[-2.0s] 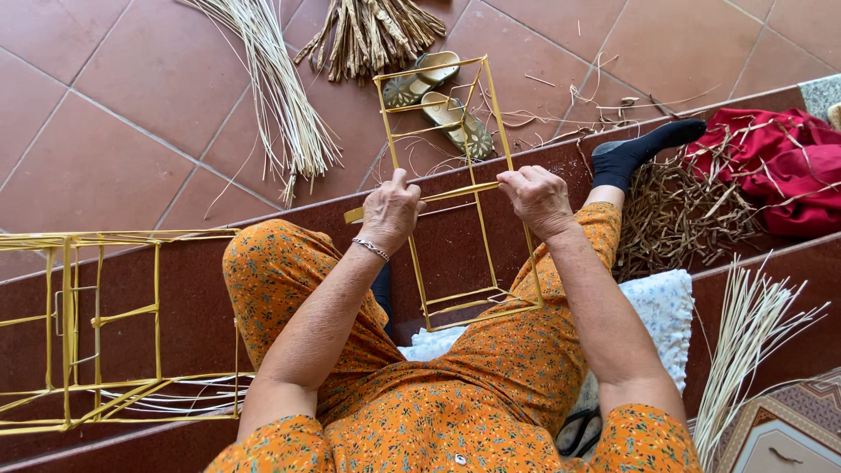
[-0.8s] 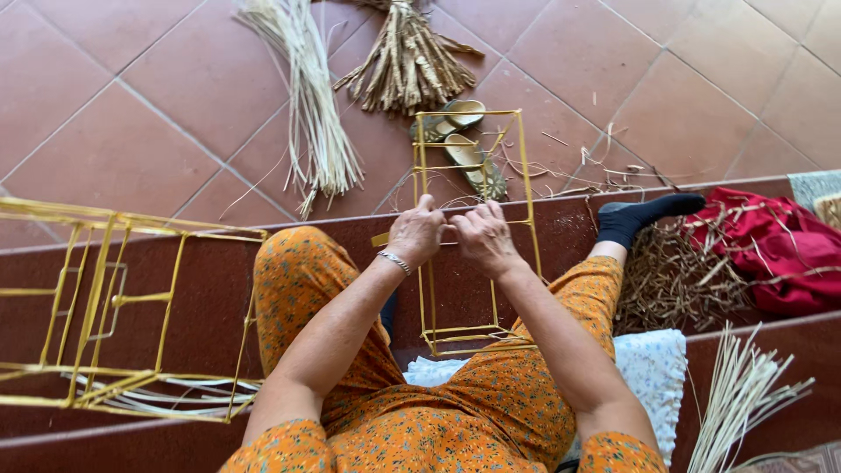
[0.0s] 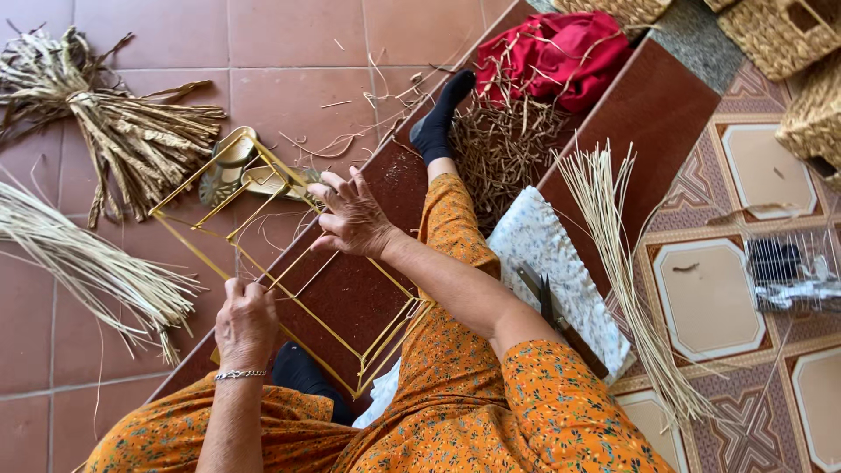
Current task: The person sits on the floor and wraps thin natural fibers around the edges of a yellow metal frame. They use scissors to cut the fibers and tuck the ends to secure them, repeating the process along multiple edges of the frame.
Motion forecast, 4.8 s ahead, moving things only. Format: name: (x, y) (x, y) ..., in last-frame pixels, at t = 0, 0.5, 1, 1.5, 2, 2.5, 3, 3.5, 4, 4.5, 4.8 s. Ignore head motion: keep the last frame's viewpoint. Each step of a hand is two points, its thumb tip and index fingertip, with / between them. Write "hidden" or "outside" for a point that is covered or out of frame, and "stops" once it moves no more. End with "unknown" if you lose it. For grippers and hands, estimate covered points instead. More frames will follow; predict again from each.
yellow rectangular wire frame: (292, 263) (294, 262) (304, 258) (316, 258) (311, 260) (289, 281) (294, 261) (303, 256) stops
roll of yellow tape: hidden hidden hidden (269, 324) (283, 308) (276, 273) (317, 247) (276, 281) (235, 315) (199, 346) (203, 343)
left hand: (272, 292)/(259, 299) (273, 288)/(260, 296) (267, 293)/(249, 273) (260, 302)/(260, 304) (274, 294)/(271, 301) (255, 276)/(272, 279) (316, 234)/(319, 240) (267, 263)/(271, 277) (251, 307)/(226, 319) (248, 303)/(230, 299) (257, 305)/(251, 303)
right hand: (314, 251)/(335, 224) (315, 247)/(331, 218) (271, 293)/(271, 287) (271, 291)/(280, 289) (262, 295)/(274, 289) (304, 228)/(308, 229) (350, 217)/(353, 219) (364, 220)/(367, 220) (365, 223)/(367, 222) (358, 220)/(358, 208) (354, 227)/(352, 226)

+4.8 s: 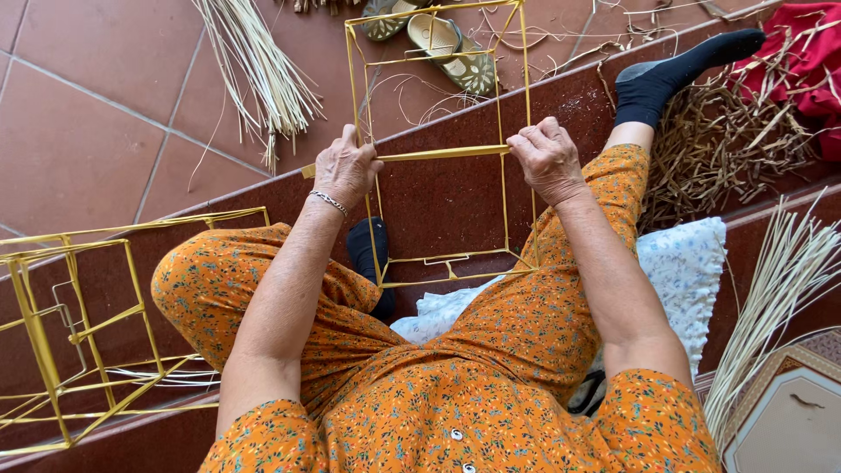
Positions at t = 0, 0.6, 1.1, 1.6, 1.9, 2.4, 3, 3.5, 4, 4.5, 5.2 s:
yellow rectangular wire frame: (443, 147) (444, 148) (435, 140) (457, 134) (456, 134) (457, 132) (458, 130) (460, 133) (464, 131) (456, 133) (455, 136)
roll of yellow tape: (314, 172) (319, 180) (355, 201) (388, 220) (389, 219) (392, 219) (392, 219) (396, 215) (398, 213) (396, 220) (383, 207)
left hand: (374, 164)/(369, 159) (380, 165)/(376, 161) (381, 163)/(376, 165) (406, 182)/(399, 183) (406, 182)/(400, 183) (407, 183)/(400, 182) (410, 183)/(405, 180) (412, 183)/(408, 180) (413, 181)/(410, 181) (409, 182)/(404, 181) (385, 195)/(380, 190)
right hand: (513, 144)/(513, 141) (508, 148)/(503, 140) (495, 128)/(497, 135) (517, 108)/(516, 108) (522, 99)/(514, 94) (448, 145)/(444, 141) (438, 141)/(422, 139) (520, 83)/(503, 84) (526, 83)/(503, 90) (426, 151)/(418, 151) (396, 185)/(397, 178)

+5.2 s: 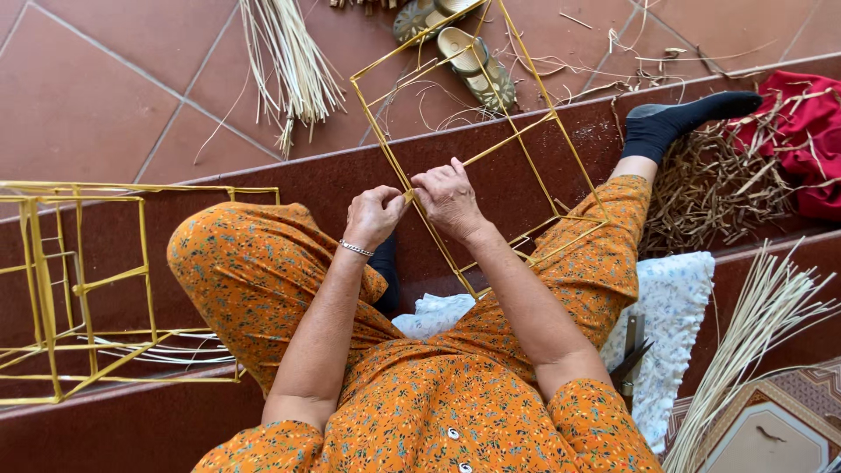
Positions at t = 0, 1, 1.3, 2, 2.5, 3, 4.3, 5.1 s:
yellow rectangular wire frame: (478, 147) (449, 150) (471, 159) (498, 172) (492, 172) (488, 168) (456, 156) (464, 159)
roll of yellow tape: (398, 206) (421, 168) (494, 169) (487, 176) hidden hidden hidden hidden
left hand: (402, 195)/(397, 190) (406, 166)/(410, 184) (482, 158)/(486, 164) (508, 170)/(495, 176) (440, 165)/(407, 158) (425, 155)/(394, 147) (411, 172)/(396, 174) (425, 177)/(412, 176)
right hand: (417, 186)/(418, 180) (453, 139)/(449, 143) (534, 150)/(523, 154) (543, 168)/(552, 153) (544, 172)/(556, 156) (545, 170)/(561, 155) (497, 147)/(498, 159) (538, 130)/(538, 114)

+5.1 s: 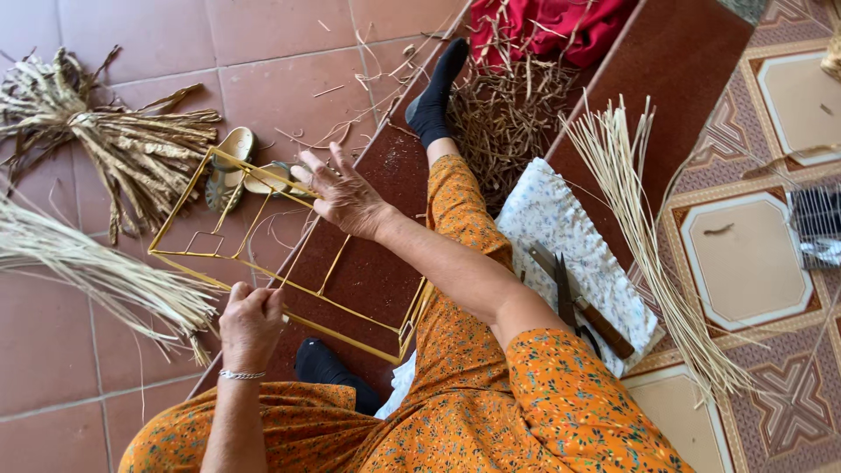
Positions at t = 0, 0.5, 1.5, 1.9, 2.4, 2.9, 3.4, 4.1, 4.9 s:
yellow rectangular wire frame: (292, 256) (293, 243) (308, 243) (305, 237) (304, 235) (302, 233) (296, 228) (281, 227) (276, 228)
roll of yellow tape: hidden hidden hidden (326, 313) (325, 307) (323, 301) (312, 295) (263, 266) (202, 231)
left hand: (278, 291)/(272, 297) (292, 281)/(289, 289) (315, 282)/(313, 293) (314, 277)/(311, 283) (309, 282)/(304, 282) (307, 275)/(304, 273) (292, 282)/(286, 272) (300, 280)/(292, 279) (319, 294)/(295, 276)
right hand: (321, 195)/(309, 186) (290, 215)/(294, 224) (297, 190)/(305, 207) (295, 234)/(293, 245) (300, 256)/(307, 268) (304, 267)/(311, 269) (317, 282)/(322, 274) (384, 257)/(388, 247) (407, 210)/(409, 214)

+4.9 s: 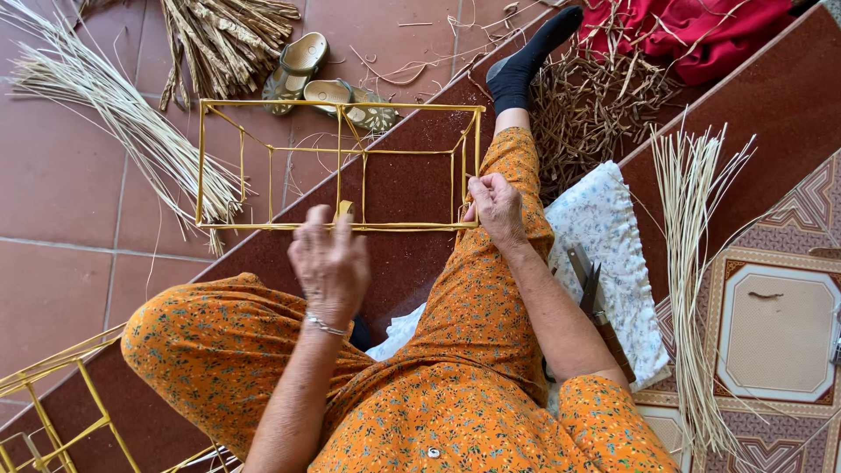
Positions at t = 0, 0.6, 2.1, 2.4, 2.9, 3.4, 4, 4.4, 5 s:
yellow rectangular wire frame: (339, 164) (328, 168) (313, 139) (321, 133) (322, 136) (319, 132) (351, 137) (359, 145) (348, 152)
left hand: (366, 241)/(349, 216) (453, 250)/(446, 252) (422, 233)/(415, 230) (417, 247)/(410, 236) (392, 182)/(391, 186) (376, 126)/(389, 134) (397, 216)/(407, 219) (353, 241)/(354, 232) (377, 207)/(373, 207)
right hand: (472, 183)/(471, 187) (456, 199)/(450, 200) (426, 234)/(416, 224) (413, 250)/(404, 241) (397, 260)/(385, 257) (392, 258)/(382, 258) (381, 283)/(390, 280) (427, 180)/(421, 169) (404, 187)/(397, 181)

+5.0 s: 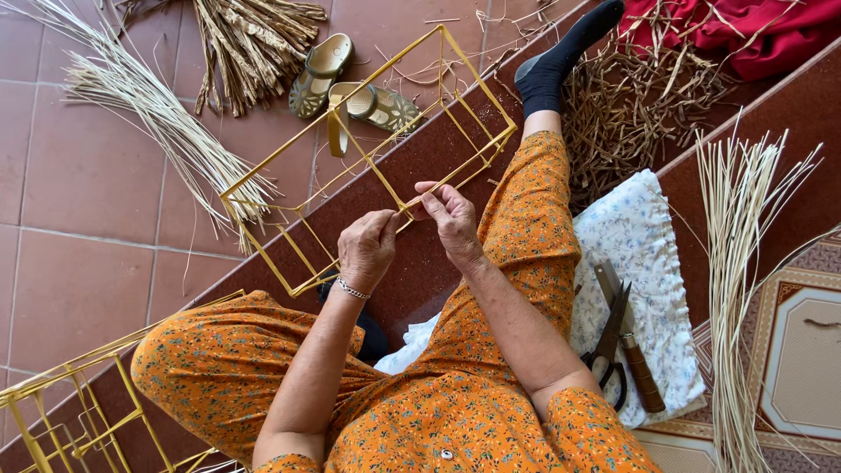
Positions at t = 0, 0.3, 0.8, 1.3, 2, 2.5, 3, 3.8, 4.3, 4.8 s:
yellow rectangular wire frame: (368, 160) (365, 156) (348, 162) (345, 163) (354, 163) stops
left hand: (397, 216)/(393, 216) (392, 215)/(378, 223) (374, 222)/(361, 220) (422, 208)/(415, 211) (430, 206)/(415, 220) (431, 205)/(416, 217) (430, 202)/(415, 214) (428, 204)/(416, 208) (490, 199)/(489, 194) (497, 195)/(490, 193)
right hand: (424, 195)/(417, 189) (439, 189)/(434, 184) (485, 169)/(482, 182) (492, 159)/(490, 158) (481, 85)/(482, 99) (473, 67)/(474, 81) (485, 103)/(471, 120) (504, 166)/(494, 174) (516, 174)/(508, 185) (513, 176)/(510, 190)

